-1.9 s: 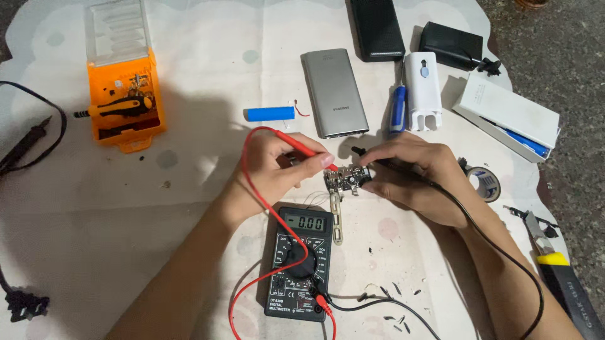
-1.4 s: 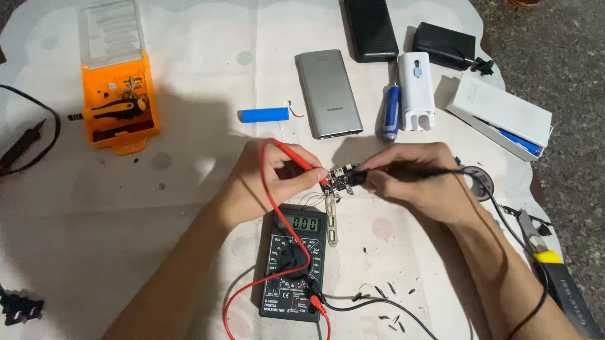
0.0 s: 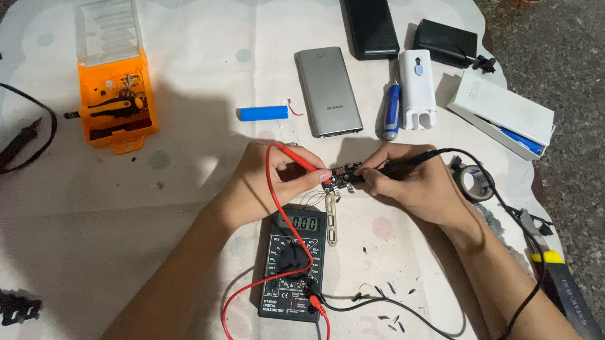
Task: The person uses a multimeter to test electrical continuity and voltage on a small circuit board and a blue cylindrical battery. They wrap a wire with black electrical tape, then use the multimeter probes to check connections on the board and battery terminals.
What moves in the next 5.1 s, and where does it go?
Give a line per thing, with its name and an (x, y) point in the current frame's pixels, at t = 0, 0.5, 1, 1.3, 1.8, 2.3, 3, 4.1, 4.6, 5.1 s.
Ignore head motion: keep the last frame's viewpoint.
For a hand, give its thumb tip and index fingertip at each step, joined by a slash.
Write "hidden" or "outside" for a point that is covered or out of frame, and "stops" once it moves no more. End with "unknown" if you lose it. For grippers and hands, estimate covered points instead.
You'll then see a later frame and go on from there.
red multimeter probe: (302, 161) (303, 161) (303, 163) (302, 161) (303, 161) (302, 162) (305, 164) (272, 133) (245, 123) (271, 136)
black multimeter probe: (395, 167) (395, 167) (396, 167) (393, 167) (392, 169) (393, 168) (396, 169) (410, 147) (385, 161) (388, 149)
black circuit board: (344, 176) (344, 176) (344, 176) (342, 177) (343, 177) (342, 177) (342, 179) (341, 175) (341, 175) (340, 155)
blue circuit board with USB ports: hidden hidden hidden hidden hidden hidden hidden (282, 152) (282, 152) (289, 164)
left hand: (325, 176)/(322, 173) (326, 175)/(324, 171) (327, 175)/(322, 171) (326, 173)/(323, 173) (327, 174)/(323, 170) (324, 175)/(321, 173) (326, 176)/(324, 173) (294, 138)/(298, 138) (267, 126)/(265, 128) (296, 145)/(294, 145)
right hand: (364, 178)/(364, 177) (364, 177)/(364, 178) (364, 178)/(362, 178) (365, 172)/(360, 170) (362, 176)/(359, 172) (362, 177)/(358, 173) (363, 175)/(359, 173) (386, 148)/(376, 145) (353, 186)/(349, 155) (355, 162)/(355, 135)

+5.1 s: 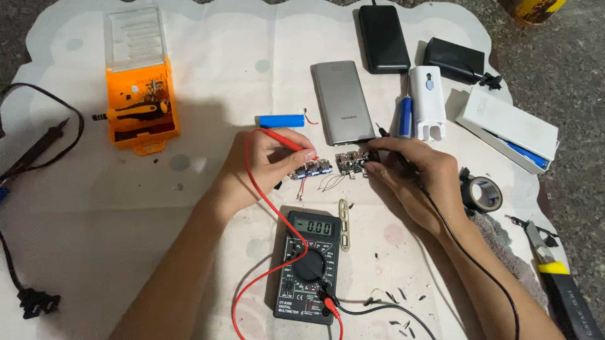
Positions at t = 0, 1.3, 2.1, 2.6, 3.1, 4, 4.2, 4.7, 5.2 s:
red multimeter probe: (287, 143) (297, 148) (281, 150) (277, 151) (279, 153) (279, 153) (278, 153) (291, 158) (292, 158)
black multimeter probe: (400, 159) (389, 176) (399, 155) (386, 176) (374, 179) (378, 179) (396, 180) (388, 182) (384, 183)
black circuit board: (354, 162) (360, 170) (355, 175) stops
blue circuit board with USB ports: (311, 169) (315, 178) (312, 179) (311, 175) (310, 176) (318, 177) stops
left hand: (312, 152)/(309, 152) (317, 157)/(314, 156) (298, 168)/(294, 165) (297, 169)/(295, 165) (298, 166)/(296, 164) (298, 168)/(295, 167) (299, 168)/(296, 168) (314, 169)/(310, 169) (313, 170)/(311, 169)
right hand: (368, 170)/(368, 144) (358, 197)/(356, 167) (399, 157)/(375, 142) (358, 159)/(358, 177) (349, 166)/(350, 179) (352, 169)/(358, 177) (367, 160)/(365, 176) (366, 162)/(360, 179) (361, 165)/(357, 182)

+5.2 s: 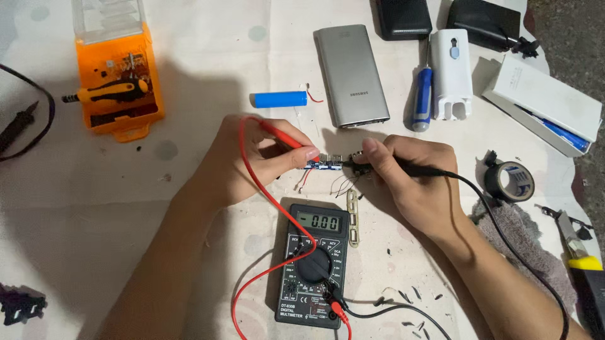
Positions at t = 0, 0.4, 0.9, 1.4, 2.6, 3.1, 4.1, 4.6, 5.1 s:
red multimeter probe: (287, 140) (287, 140) (289, 141) (331, 163) (334, 163) (329, 157) stops
black multimeter probe: (393, 168) (394, 168) (436, 150) (441, 140) (442, 139) (448, 134) stops
black circuit board: (364, 163) (364, 163) (372, 159) stops
left hand: (312, 154)/(310, 153) (313, 155)/(310, 154) (312, 152)/(311, 152) (357, 169)/(354, 160) (354, 171)/(350, 162) (353, 161)/(348, 153) stops
right hand: (367, 148)/(362, 166) (366, 148)/(362, 167) (401, 126)/(390, 146) (412, 117)/(401, 148) (412, 113)/(400, 144) (421, 107)/(410, 139) (419, 109)/(409, 143) stops

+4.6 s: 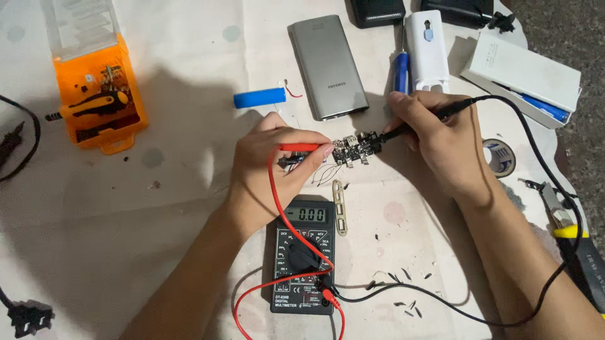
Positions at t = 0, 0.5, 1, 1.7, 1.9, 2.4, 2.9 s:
right hand: (393, 95)/(389, 129) (394, 96)/(388, 131) (393, 97)/(389, 130) (408, 92)/(399, 124) stops

